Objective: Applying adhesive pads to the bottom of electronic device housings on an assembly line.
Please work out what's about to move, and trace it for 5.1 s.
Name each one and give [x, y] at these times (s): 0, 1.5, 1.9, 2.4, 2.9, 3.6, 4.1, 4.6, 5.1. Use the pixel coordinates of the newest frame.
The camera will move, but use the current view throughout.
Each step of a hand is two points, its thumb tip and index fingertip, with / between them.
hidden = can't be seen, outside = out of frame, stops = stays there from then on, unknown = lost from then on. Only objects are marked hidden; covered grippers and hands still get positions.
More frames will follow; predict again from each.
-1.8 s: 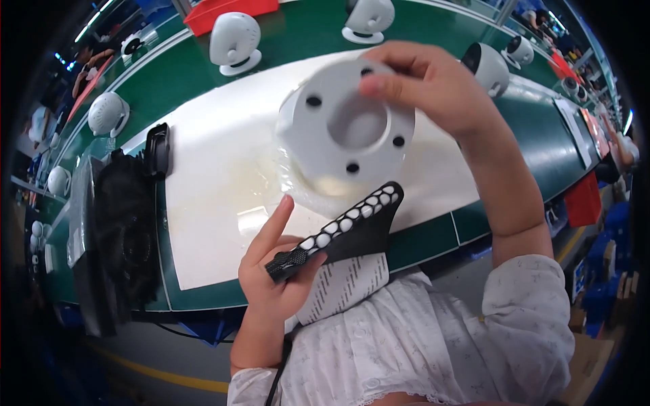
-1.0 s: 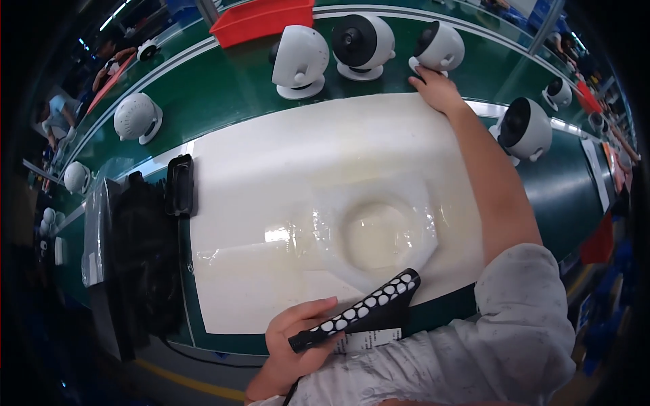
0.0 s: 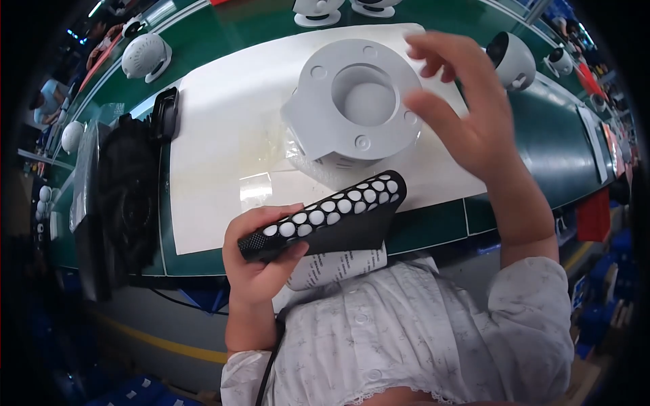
black adhesive pad sheet: [333, 220] [378, 216] [392, 204] [380, 210] [398, 203] [387, 207] [391, 202] [394, 201] [403, 193]
white round device housing: [353, 104] [353, 104] [377, 109] [368, 123] [386, 110] [356, 106] [393, 94] [409, 98] [427, 89]
left hand: [305, 248]/[269, 212] [359, 231]/[357, 218] [362, 213]/[352, 199] [339, 230]/[345, 211] [353, 225]/[366, 199] [346, 225]/[354, 201] [367, 201]/[360, 188] [374, 203]/[365, 195] [371, 201]/[367, 188]
right hand: [407, 107]/[413, 49] [408, 271]/[418, 292] [435, 32]/outside [413, 64]/outside [434, 48]/outside [416, 117]/[374, 81] [434, 155]/[428, 147] [465, 185]/[453, 151] [458, 133]/[459, 123]

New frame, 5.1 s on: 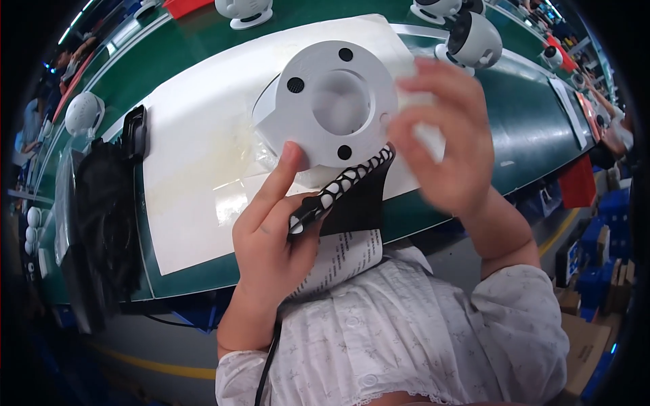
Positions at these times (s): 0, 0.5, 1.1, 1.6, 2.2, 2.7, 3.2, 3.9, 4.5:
black adhesive pad sheet: [347, 198] [349, 198] [342, 195] [334, 211] [314, 217] [314, 190] [318, 187] [319, 194] [292, 228]
white round device housing: [327, 107] [338, 96] outside outside outside stops
white round device housing: [437, 8] [437, 8] [437, 8] [437, 8] outside [465, 24] stops
white round device housing: [244, 9] [244, 9] [244, 9] [244, 9] [244, 9] [244, 9] outside [307, 92] [307, 92]
left hand: [317, 209]/[307, 200] [319, 208]/[306, 207] [301, 221]/[293, 206] [297, 247]/[288, 223] [270, 231]/[255, 215] [281, 215]/[269, 197] [293, 203]/[281, 186] [287, 218]/[274, 210] [297, 224]/[295, 206]
right hand: [398, 131]/[397, 121] [418, 152]/[401, 133] [392, 26]/[388, 19] [385, 14]/[385, 15] [447, 23]/[450, 23] [397, 42]/[399, 40] outside [384, 141]/[387, 95] [316, 234]/[303, 221]

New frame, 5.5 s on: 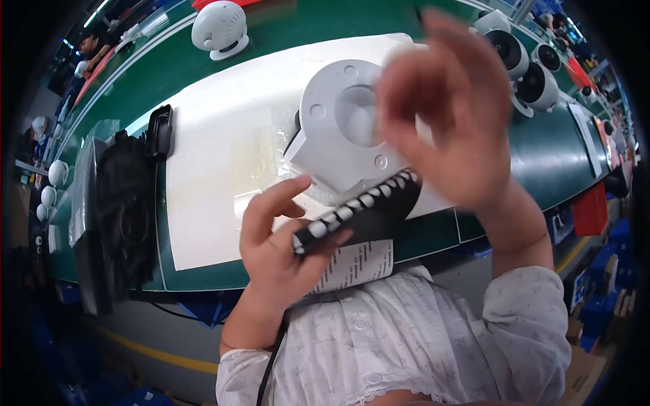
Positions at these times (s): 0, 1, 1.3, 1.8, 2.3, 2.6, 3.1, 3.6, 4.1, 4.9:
black adhesive pad sheet: [364, 215] [376, 216] [373, 220] [371, 220] [375, 214] [372, 212] [363, 218] [366, 217] [372, 215] [353, 242]
white round device housing: [345, 127] [354, 136] [340, 143] [335, 142] [355, 130] [348, 130] [340, 125] [341, 124] [348, 125] [395, 2]
white round device housing: [219, 27] [219, 27] [219, 27] [219, 27] [219, 27] [219, 27] [219, 27] [219, 27] [219, 27] outside
left hand: [345, 224]/[315, 226] [356, 230]/[330, 234] [352, 231]/[333, 225] [347, 230]/[337, 220] [352, 230]/[325, 230] [346, 223]/[325, 218] [345, 221]/[330, 208] [345, 221]/[332, 209] [348, 224]/[330, 219] [333, 269]/[308, 256]
right hand: [380, 124]/[411, 1] [380, 83]/outside [370, 102]/outside [376, 147]/[309, 96] [418, 127]/[416, 118] [421, 142]/[416, 122] [388, 210]/[385, 195] [397, 164]/[393, 160] [416, 136]/[409, 87] [307, 40]/[306, 34]

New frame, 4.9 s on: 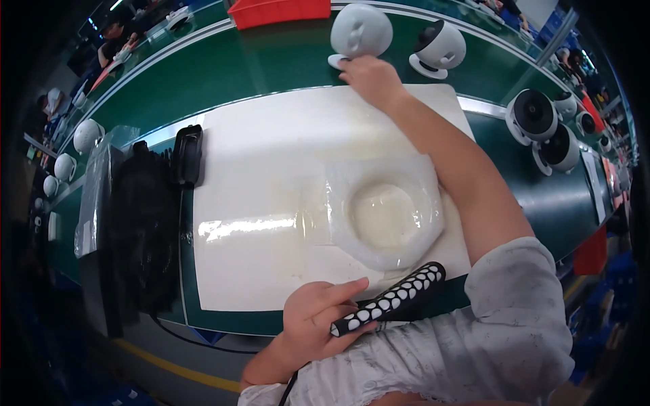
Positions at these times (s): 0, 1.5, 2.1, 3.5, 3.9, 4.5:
white round device housing: [361, 33] [400, 201] stops
left hand: [370, 323]/[349, 313] [359, 304]/[346, 280] [358, 302]/[350, 295] [359, 298]/[348, 289] stops
right hand: [346, 76]/[345, 69] [429, 291]/[441, 243] [427, 279]/[436, 271] [458, 201]/[459, 168] [435, 198]/[489, 174] [436, 244]/[437, 241]

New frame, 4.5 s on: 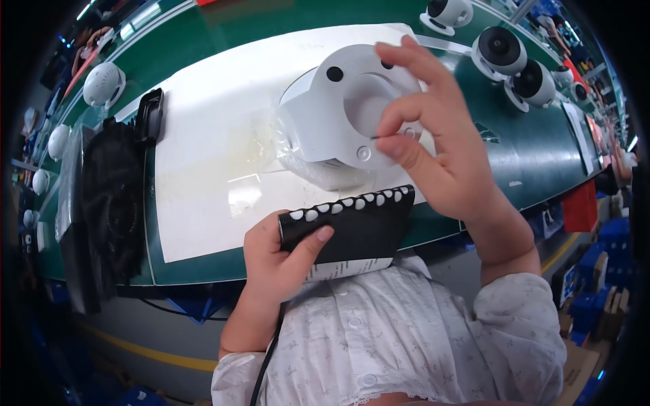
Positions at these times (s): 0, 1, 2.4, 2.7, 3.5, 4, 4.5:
black adhesive pad sheet: [348, 227] [340, 230] [338, 231] [336, 235] [249, 229] [252, 230] [309, 247]
white round device housing: [345, 112] [345, 112] [345, 112] [346, 107] outside stops
white round device housing: [104, 85] [104, 85] [104, 85] [104, 85] [104, 85] [132, 39] [330, 101]
left hand: [326, 230]/[313, 219] [315, 227]/[309, 216] [318, 232]/[301, 229] [310, 237]/[294, 236] [228, 234]/[223, 234] [231, 234]/[228, 226] [276, 256]/[255, 259]
right hand: [390, 139]/[390, 133] [374, 199]/[374, 166] [410, 192]/[419, 129] [397, 110]/[381, 87] [240, 43]/[246, 43] [204, 34]/[198, 30] [388, 64]/[376, 64]

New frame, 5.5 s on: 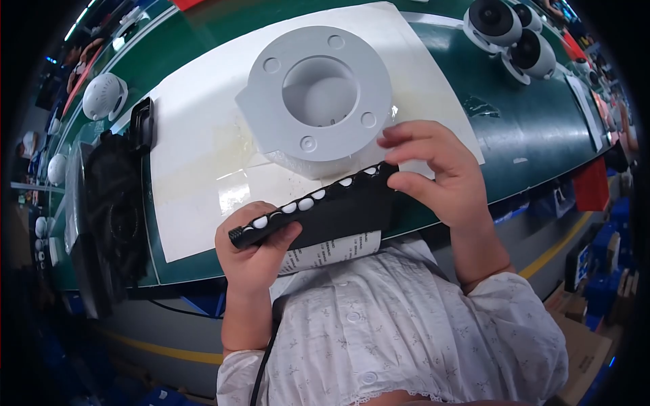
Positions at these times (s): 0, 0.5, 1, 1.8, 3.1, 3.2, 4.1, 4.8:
black adhesive pad sheet: [325, 211] [329, 212] [346, 183] [342, 158] [340, 141] stops
white round device housing: [317, 98] [317, 98] [317, 98] [300, 82] [295, 73] [292, 68] [300, 58] [310, 56]
left hand: [298, 224]/[280, 223] [307, 225]/[290, 223] [322, 203]/[298, 184] [321, 175]/[308, 159] [322, 156]/[309, 143] [323, 155]/[310, 141] [320, 146]/[307, 133] [315, 152]/[300, 146]
right hand: [390, 184]/[392, 161] [379, 200]/[373, 177] [367, 25]/outside [345, 64]/[281, 26] [321, 38]/[251, 41] [313, 49]/[250, 49] [333, 82]/[331, 77] [364, 66]/[366, 56]

